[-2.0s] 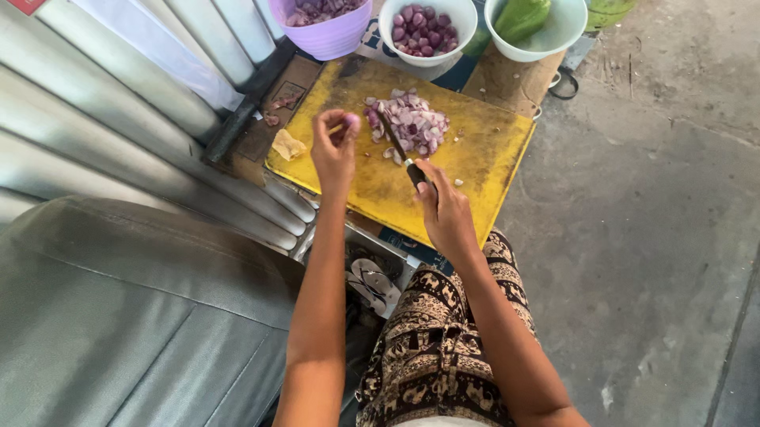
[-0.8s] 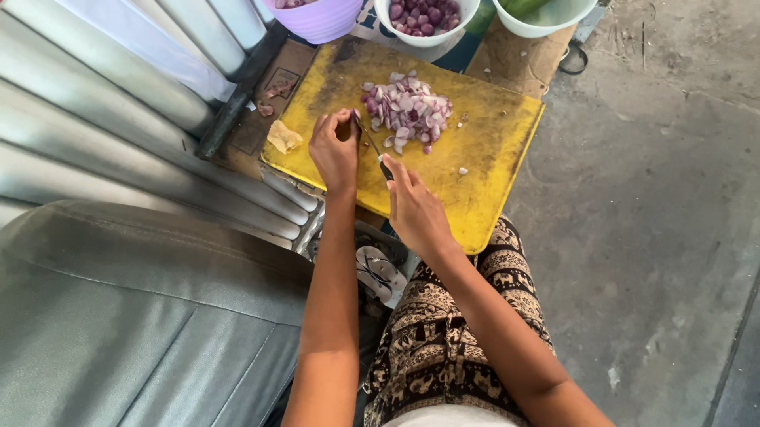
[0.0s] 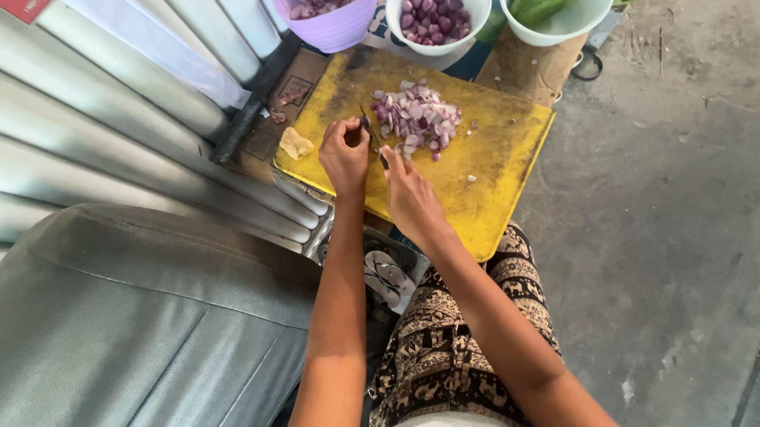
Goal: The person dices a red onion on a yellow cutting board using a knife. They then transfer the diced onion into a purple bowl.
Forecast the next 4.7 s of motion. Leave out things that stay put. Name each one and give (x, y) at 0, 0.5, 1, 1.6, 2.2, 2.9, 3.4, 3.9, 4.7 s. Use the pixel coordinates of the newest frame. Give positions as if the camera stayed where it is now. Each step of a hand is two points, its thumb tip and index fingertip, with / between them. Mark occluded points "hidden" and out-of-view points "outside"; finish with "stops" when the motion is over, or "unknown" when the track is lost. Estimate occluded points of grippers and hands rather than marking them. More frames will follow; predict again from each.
small black-handled knife: (378, 146) (390, 157) (383, 153) (388, 151) (393, 160) (384, 151) (384, 157) (381, 161) (381, 154)
right hand: (389, 174)/(386, 148) (401, 185)/(399, 157) (394, 182)/(392, 153) (401, 173)/(398, 150) (406, 184)/(400, 159) (397, 177)/(392, 149) (397, 184)/(394, 158) (394, 187)/(389, 158) (393, 179)/(389, 152)

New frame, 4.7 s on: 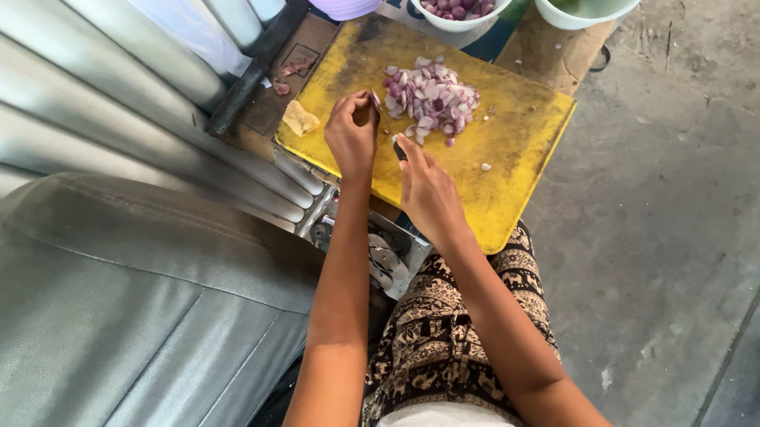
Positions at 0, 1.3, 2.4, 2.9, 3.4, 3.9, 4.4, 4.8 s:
small black-handled knife: (393, 136) (403, 144) (392, 138) (387, 122) (403, 151) (394, 140) (390, 139) (388, 133)
right hand: (404, 164)/(403, 134) (415, 173)/(413, 145) (400, 170)/(401, 139) (399, 147)/(396, 122) (415, 179)/(414, 154) (407, 171)/(404, 142) (399, 174)/(400, 143) (397, 166)/(397, 136)

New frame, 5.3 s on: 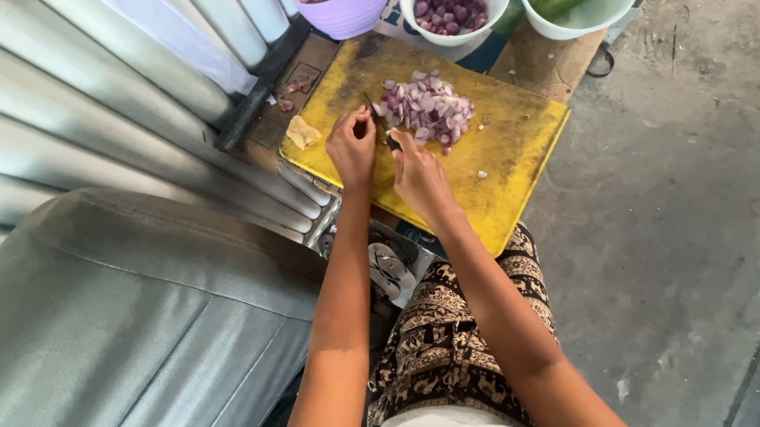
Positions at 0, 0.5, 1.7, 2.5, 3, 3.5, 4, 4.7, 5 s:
small black-handled knife: (385, 130) (398, 156) (390, 151) (382, 138) (394, 155) (386, 152) (380, 140) (397, 152) (389, 153)
right hand: (398, 152)/(395, 131) (410, 180)/(410, 157) (401, 178)/(400, 150) (391, 168)/(390, 140) (404, 188)/(403, 162) (394, 180)/(394, 152) (389, 170)/(388, 141) (408, 176)/(405, 152) (398, 179)/(396, 152)

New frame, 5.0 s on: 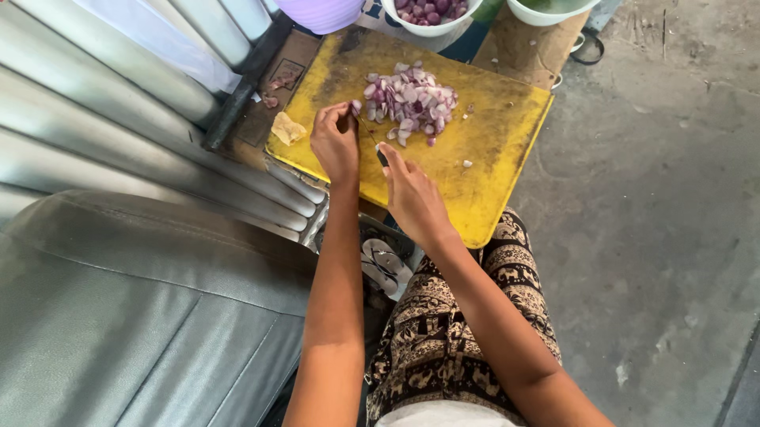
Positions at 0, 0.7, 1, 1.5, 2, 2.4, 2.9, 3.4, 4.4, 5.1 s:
small black-handled knife: (376, 146) (366, 133) (363, 131) (380, 155) (384, 134) (375, 144) (376, 139) (372, 140) (366, 137) (392, 145)
right hand: (387, 172)/(384, 144) (377, 164)/(374, 136) (375, 159)/(372, 130) (391, 184)/(390, 156) (397, 165)/(394, 136) (386, 173)/(382, 142) (388, 170)/(383, 140) (384, 171)/(378, 141) (378, 162)/(373, 134) (404, 168)/(397, 142)

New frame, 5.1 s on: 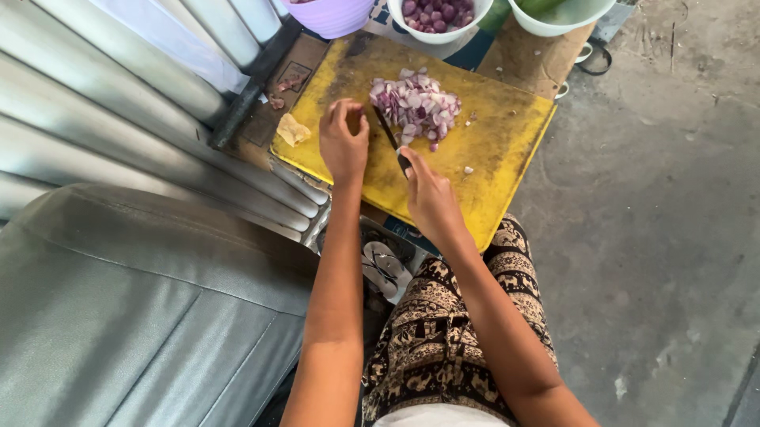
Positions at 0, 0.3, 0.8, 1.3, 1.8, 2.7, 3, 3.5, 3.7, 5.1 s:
small black-handled knife: (397, 148) (399, 145) (380, 145) (373, 133) (395, 138) (377, 145) (374, 137) (389, 134) (387, 143) (387, 144)
right hand: (408, 171)/(402, 145) (411, 170)/(406, 144) (389, 181)/(386, 149) (388, 174)/(378, 136) (406, 155)/(401, 132) (393, 187)/(385, 149) (384, 171)/(379, 138) (398, 163)/(394, 137) (396, 171)/(393, 144) (402, 172)/(399, 148)

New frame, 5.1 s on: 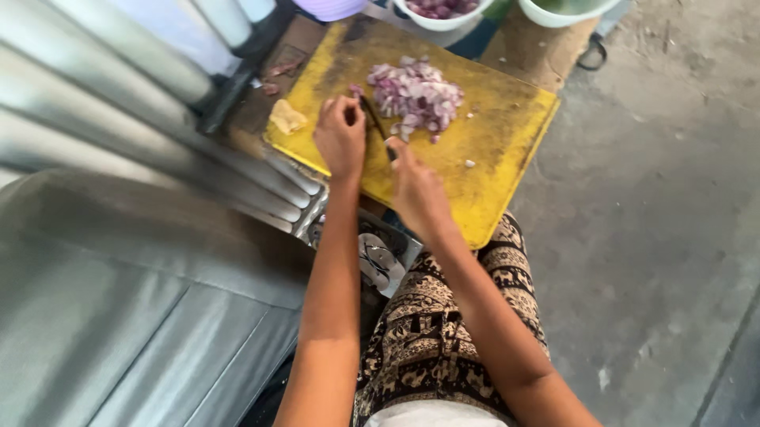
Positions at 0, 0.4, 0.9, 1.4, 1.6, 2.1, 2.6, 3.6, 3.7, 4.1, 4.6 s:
right hand: (399, 166)/(396, 140) (391, 173)/(387, 139) (393, 190)/(381, 141) (389, 168)/(382, 133) (390, 171)/(385, 138) (406, 169)/(401, 140) (396, 168)/(391, 137) (392, 152)/(384, 125) (393, 155)/(385, 128) (385, 161)/(378, 131) (392, 166)/(382, 134)

